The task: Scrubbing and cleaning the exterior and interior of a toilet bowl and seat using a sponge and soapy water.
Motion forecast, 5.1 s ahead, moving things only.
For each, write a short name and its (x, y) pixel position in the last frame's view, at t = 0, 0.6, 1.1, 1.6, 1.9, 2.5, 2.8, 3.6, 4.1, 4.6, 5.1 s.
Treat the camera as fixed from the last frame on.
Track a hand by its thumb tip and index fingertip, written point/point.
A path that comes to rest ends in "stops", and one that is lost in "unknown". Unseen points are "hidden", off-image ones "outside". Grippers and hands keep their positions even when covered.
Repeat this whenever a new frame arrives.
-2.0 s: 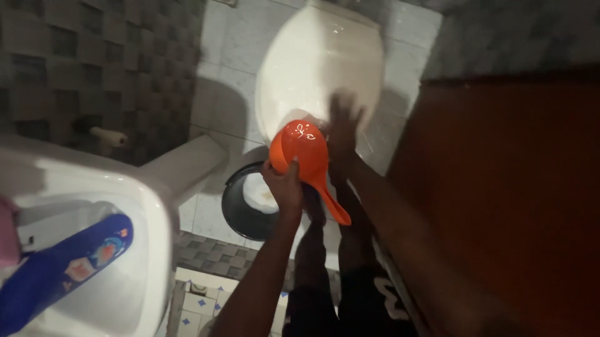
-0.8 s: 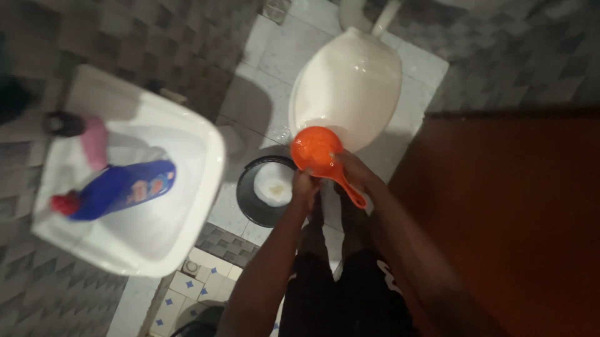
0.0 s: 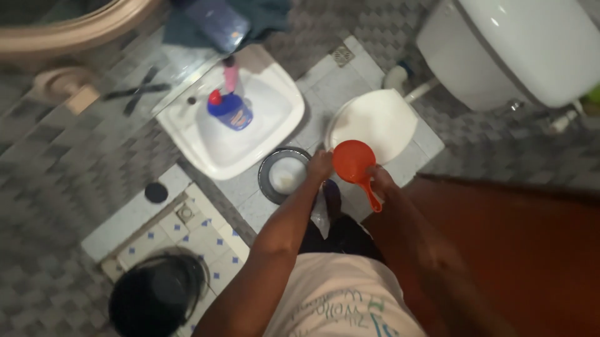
orange plastic water scoop: (355, 164) (328, 158) (268, 193) (172, 212) (109, 234) (122, 270) (125, 262) (123, 281) stops
left hand: (332, 150)/(328, 152) (312, 164)/(301, 169) (272, 194)/(273, 194) (203, 204)/(208, 199) (142, 222)/(143, 218) (141, 250)/(143, 251) (143, 245)/(146, 246) (183, 203)/(175, 201) (231, 178)/(225, 172) (262, 165)/(258, 155) (288, 147)/(286, 142)
right hand: (366, 167)/(364, 161) (341, 154)/(332, 151) (278, 186)/(274, 186) (185, 203)/(188, 202) (118, 227)/(132, 226) (123, 268)/(139, 262) (107, 263)/(128, 255) (168, 197)/(179, 191) (244, 164)/(247, 162) (285, 150)/(293, 149) (308, 146)/(309, 147)

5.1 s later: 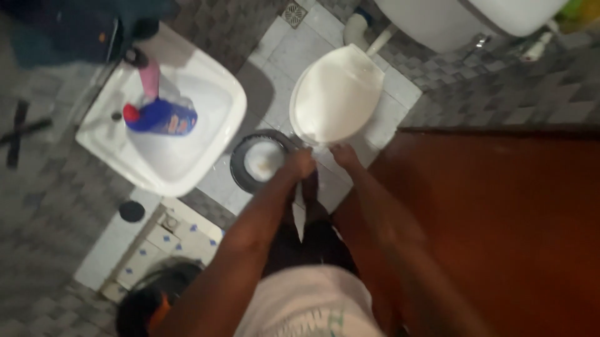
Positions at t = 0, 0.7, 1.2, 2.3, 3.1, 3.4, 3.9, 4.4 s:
white toilet lid: (338, 95) (338, 95) (337, 96) (395, 37) (393, 53) stops
left hand: (313, 161)/(309, 154) (310, 137)/(307, 130) (308, 140)/(305, 129) (314, 137)/(314, 133) (311, 135)/(308, 124) (295, 149)/(290, 137) (255, 175)/(253, 164) (246, 173)/(240, 163)
right hand: (330, 147)/(330, 148) (342, 133)/(339, 139) (346, 135)/(338, 140) (436, 57)/(434, 60) (345, 136)/(346, 129) (325, 146)/(326, 148) (287, 175)/(289, 177) (282, 178)/(287, 174)

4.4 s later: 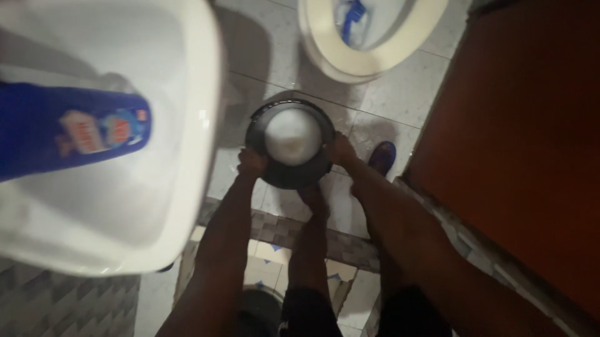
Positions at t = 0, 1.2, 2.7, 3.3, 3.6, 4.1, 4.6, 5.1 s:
small black bucket of soapy water: (292, 142) (404, 109) (429, 122) stops
pale yellow sponge cloth: (293, 148) (293, 148) hidden (516, 47) (549, 34) (574, 44) outside outside
left hand: (268, 157)/(254, 146) (380, 110)/(365, 104) (487, 69)/(476, 71) (485, 57)/(474, 64) (489, 48)/(479, 58) (493, 73)/(485, 68) (520, 80)/(507, 82) (543, 63)/(524, 54)
right hand: (325, 146)/(331, 136) (450, 101)/(460, 92) (448, 78)/(444, 80) (477, 67)/(461, 68) (506, 63)/(485, 58) (499, 70)/(499, 64) (499, 78)/(501, 79) (502, 81)/(511, 79)

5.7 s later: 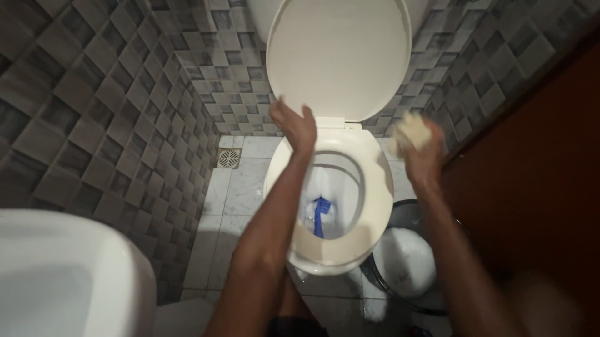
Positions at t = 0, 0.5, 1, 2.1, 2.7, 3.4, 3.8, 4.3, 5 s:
pale yellow sponge cloth: (411, 133) (352, 8) (339, 4) (308, 14) (300, 30) outside (331, 2) (310, 15) (299, 34)
left hand: (306, 108)/(282, 97) (304, 125)/(276, 109) (308, 126)/(284, 107) (309, 121)/(288, 102) (309, 116)/(285, 99) (308, 118)/(285, 101) (310, 120)/(287, 103) (312, 119)/(288, 102) (308, 124)/(289, 104)
right hand: (404, 143)/(420, 125) (349, 25)/outside (334, 27)/(328, 1) (308, 41)/(297, 23) (305, 45)/(283, 34) (339, 11)/outside (330, 7)/outside (316, 22)/(303, 4) (299, 53)/(286, 42)

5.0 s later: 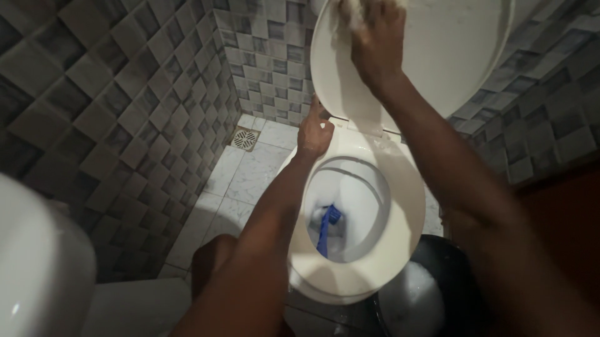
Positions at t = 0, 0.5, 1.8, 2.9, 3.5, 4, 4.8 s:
pale yellow sponge cloth: (358, 11) (342, 36) (342, 104) (319, 88) (342, 106) (339, 106) (376, 17)
left hand: (326, 124)/(312, 92) (321, 124)/(308, 94) (322, 118)/(319, 98) (320, 126)/(302, 99) (320, 126)/(309, 101) (319, 126)/(312, 101) (318, 116)/(312, 91)
right hand: (349, 35)/(338, 15) (343, 56)/(325, 39) (346, 126)/(342, 120) (326, 107)/(314, 97) (353, 126)/(337, 118) (352, 124)/(332, 115) (362, 54)/(359, 31)

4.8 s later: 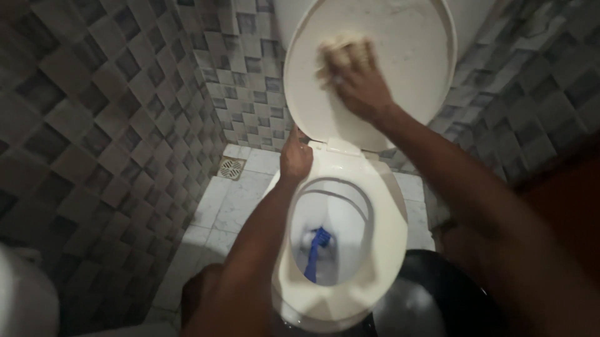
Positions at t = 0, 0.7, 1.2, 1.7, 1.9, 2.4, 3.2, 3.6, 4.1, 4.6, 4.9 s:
pale yellow sponge cloth: (339, 53) (332, 45) (336, 31) (357, 21) (347, 63) (346, 62) (377, 38) (423, 80) (416, 89) (416, 103) (376, 135)
left hand: (302, 146)/(294, 124) (304, 147)/(294, 123) (304, 145)/(294, 120) (307, 149)/(299, 122) (302, 147)/(292, 123) (300, 147)/(296, 122) (306, 153)/(306, 132) (305, 152)/(298, 124) (302, 156)/(296, 128) (307, 158)/(300, 133) (305, 155)/(296, 128)
right hand: (332, 86)/(326, 67) (335, 71)/(312, 53) (329, 57)/(323, 29) (346, 52)/(340, 20) (346, 95)/(331, 69) (352, 90)/(333, 72) (372, 60)/(364, 39) (412, 91)/(419, 66) (407, 102)/(406, 84) (406, 120)/(402, 95) (390, 152)/(370, 139)

